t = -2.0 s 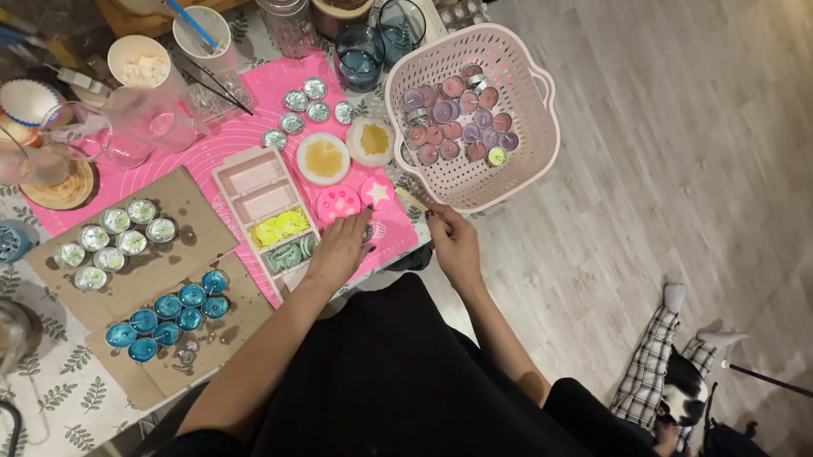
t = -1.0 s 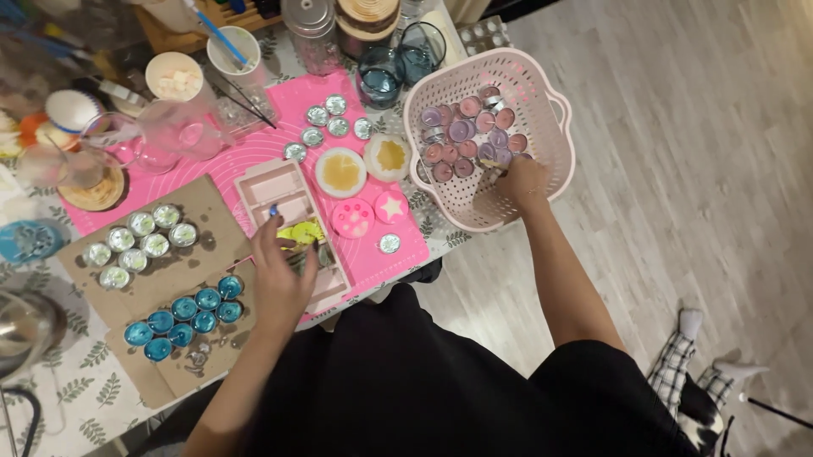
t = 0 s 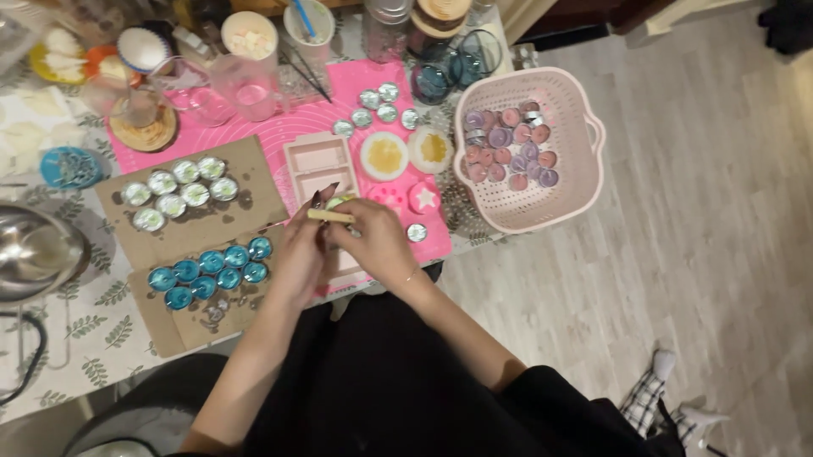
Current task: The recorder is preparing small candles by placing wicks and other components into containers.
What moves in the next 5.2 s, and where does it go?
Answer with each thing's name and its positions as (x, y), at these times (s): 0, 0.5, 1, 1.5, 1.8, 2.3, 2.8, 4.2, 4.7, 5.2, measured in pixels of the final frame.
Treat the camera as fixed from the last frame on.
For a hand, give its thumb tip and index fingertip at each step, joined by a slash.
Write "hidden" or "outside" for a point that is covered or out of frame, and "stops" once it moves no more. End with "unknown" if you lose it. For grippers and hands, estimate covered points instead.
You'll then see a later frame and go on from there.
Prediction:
flat wooden stick: (330, 216) (340, 179) (235, 247) (212, 253) (215, 255) (225, 244) (224, 238) (336, 211) (308, 219) hidden
tealight tin with yellow-green wax: (338, 204) (242, 239) (220, 239) (207, 248) (208, 254) (208, 248) (199, 247) (295, 208) (291, 223) (312, 219)
left hand: (316, 210)/(331, 192) (225, 239)/(252, 221) (203, 241)/(228, 218) (194, 245)/(215, 228) (195, 250)/(214, 232) (193, 243)/(221, 229) (184, 233)/(217, 225) (295, 212)/(291, 194) (277, 212)/(290, 205) (304, 206)/(315, 201)
right hand: (332, 227)/(331, 214) (357, 195)/(352, 186) (247, 260)/(246, 248) (226, 264)/(231, 261) (228, 261)/(234, 263) (243, 248)/(242, 248) (246, 243)/(240, 240) (356, 213)/(347, 204) (332, 226)/(323, 213) (336, 213)/(324, 205)

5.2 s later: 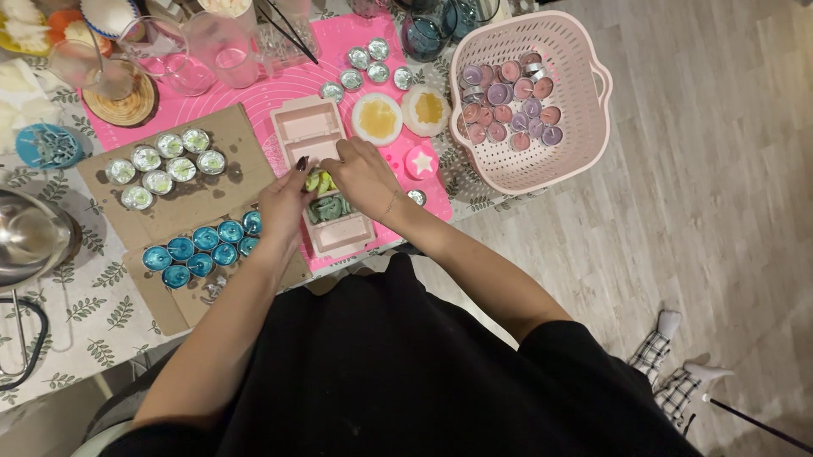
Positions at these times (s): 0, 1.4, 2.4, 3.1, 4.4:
flat wooden stick: hidden (335, 173) (204, 181) (217, 114) (368, 179)
tealight tin with yellow-green wax: (311, 180) (207, 196) (198, 198) (208, 130) (224, 154)
left hand: (301, 168)/(313, 162) (184, 197)/(202, 194) (183, 188)/(190, 187) (126, 225)/(121, 213) (136, 254)/(124, 241)
right hand: (336, 172)/(322, 165) (357, 182)/(350, 172) (212, 189)/(224, 182) (230, 126)/(242, 125) (386, 185)/(388, 180)

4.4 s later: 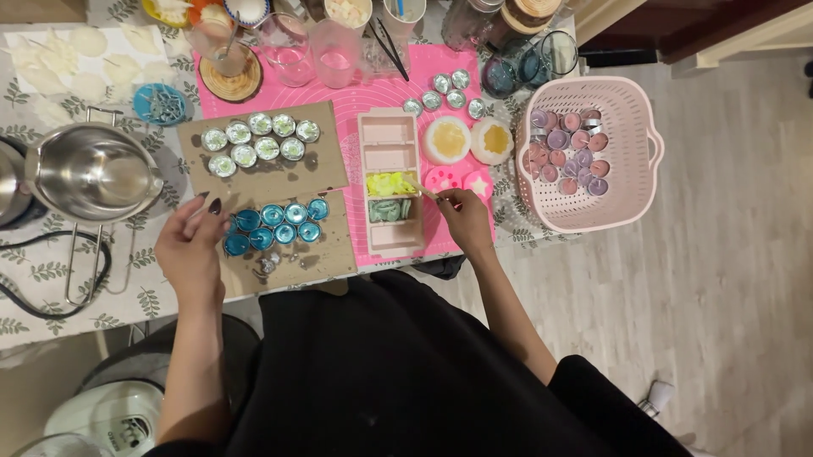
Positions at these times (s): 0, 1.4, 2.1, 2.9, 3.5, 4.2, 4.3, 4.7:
flat wooden stick: (426, 192) (561, 172) (581, 217) (576, 175) (602, 167) (549, 175) (553, 174) (507, 179)
tealight tin with dusty pink wax: (549, 174) (549, 174) (549, 174) (549, 174) (549, 174) (541, 184) (544, 183) (430, 199)
left hand: (213, 213)/(203, 199) (253, 195)/(269, 196) (327, 175)/(317, 145) (180, 216)/(127, 202) (224, 220)/(174, 185) (266, 213)/(217, 189) (282, 206)/(236, 185) (405, 210)/(418, 197)
right hand: (442, 201)/(443, 197) (569, 206)/(565, 199) (592, 248)/(585, 246) (590, 209)/(583, 205) (586, 186)/(578, 185) (547, 190)/(548, 196) (548, 187)/(550, 197) (447, 204)/(440, 207)

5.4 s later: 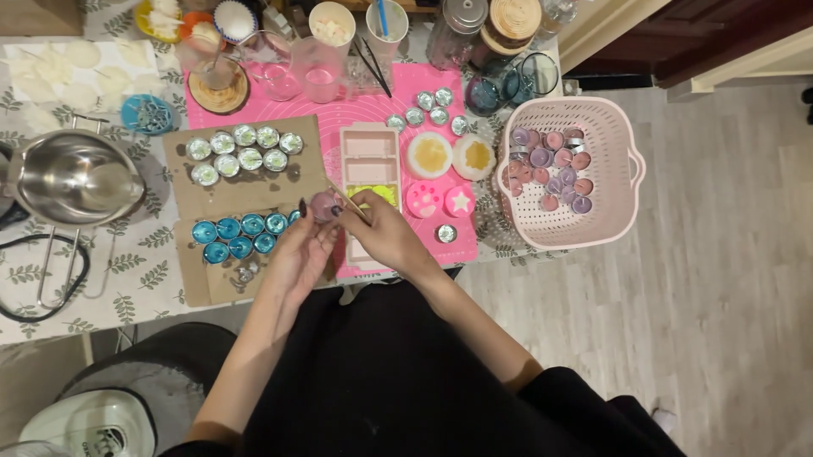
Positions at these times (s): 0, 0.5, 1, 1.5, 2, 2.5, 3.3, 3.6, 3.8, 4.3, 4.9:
flat wooden stick: (348, 203) (309, 207) (287, 208) (291, 204) (312, 194) (365, 199) (384, 180) (382, 173) (382, 171) (384, 162) (382, 156)
tealight tin with dusty pink wax: (325, 206) (298, 202) (283, 204) (292, 204) (305, 196) (351, 199) (370, 183) (371, 176) (371, 173) (374, 163) (370, 161)
left hand: (307, 214)/(320, 205) (279, 204)/(301, 188) (262, 200)/(285, 192) (273, 204)/(292, 212) (285, 188)/(306, 197) (337, 179)/(364, 184) (364, 165)/(385, 170) (363, 157)/(385, 164) (365, 152)/(386, 163) (370, 142)/(389, 155) (368, 142)/(378, 158)
right hand: (342, 213)/(344, 213) (327, 223)/(331, 228) (305, 225)/(308, 236) (304, 220)/(308, 226) (329, 210)/(331, 216) (380, 211)/(373, 226) (401, 193)/(399, 190) (400, 182)/(393, 180) (397, 181)/(390, 175) (397, 170)/(386, 170) (395, 161)/(387, 160)

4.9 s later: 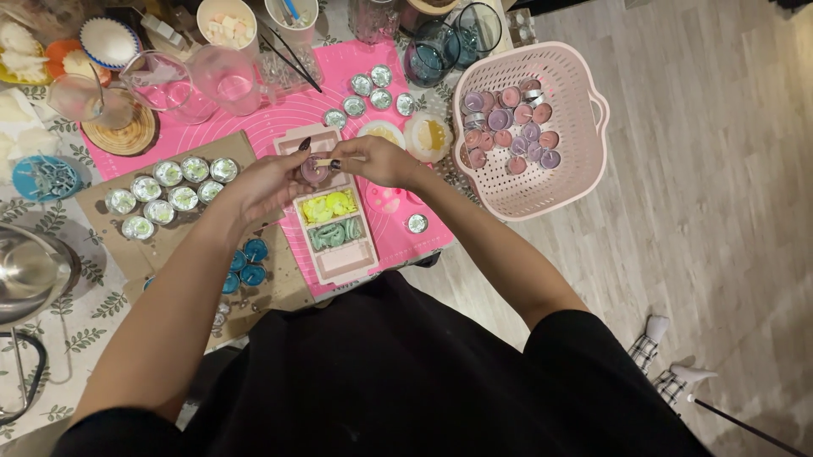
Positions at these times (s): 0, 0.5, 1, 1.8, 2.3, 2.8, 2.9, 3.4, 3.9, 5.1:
flat wooden stick: (324, 163) (320, 155) hidden hidden hidden hidden hidden (326, 173) (347, 178) (566, 225)
tealight tin with dusty pink wax: (314, 169) (311, 166) (315, 166) (306, 178) (307, 179) (309, 175) (311, 174) (301, 172) (303, 174) (500, 182)
left hand: (305, 151)/(322, 164) (306, 152)/(319, 170) (312, 156)/(319, 171) (296, 164)/(310, 179) (300, 159)/(312, 176) (305, 159)/(319, 173) (305, 159)/(319, 170) (300, 175)/(306, 155) (285, 168)/(306, 165) (489, 164)/(494, 157)
right hand: (339, 166)/(331, 166) (333, 155)/(319, 149) (330, 159)/(323, 156) (333, 177)/(318, 159) (331, 182)/(318, 162) (339, 172)/(328, 161) (341, 171)/(328, 161) (348, 177)/(345, 173) (363, 183)/(359, 174) (573, 246)/(564, 237)

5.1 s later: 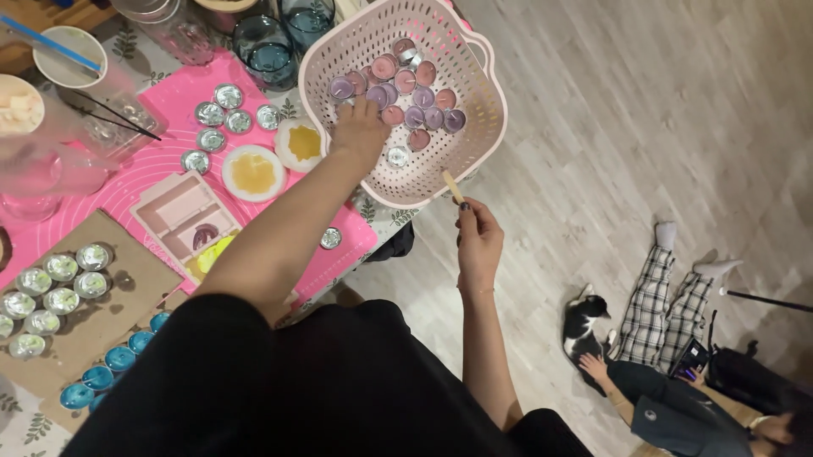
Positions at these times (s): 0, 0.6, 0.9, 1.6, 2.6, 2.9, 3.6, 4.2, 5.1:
flat wooden stick: (453, 188) (424, 164) (418, 157) (437, 162) (256, 186) (172, 234) (39, 335) outside (29, 372)
tealight tin with dusty pink wax: hidden hidden hidden hidden (197, 257) (75, 346) (12, 368) outside (52, 350)
left hand: (371, 142)/(378, 132) (371, 142)/(372, 138) (370, 148)/(373, 142) (377, 149)/(385, 139) (198, 281)/(180, 250) (79, 350)/(68, 334) outside outside outside/(23, 334)
right hand: (465, 209)/(458, 201) (438, 183)/(431, 176) (433, 177)/(426, 171) (450, 183)/(443, 176) (269, 201)/(260, 193) (190, 231)/(192, 226) (76, 337)/(82, 324) outside (46, 367)/(56, 356)

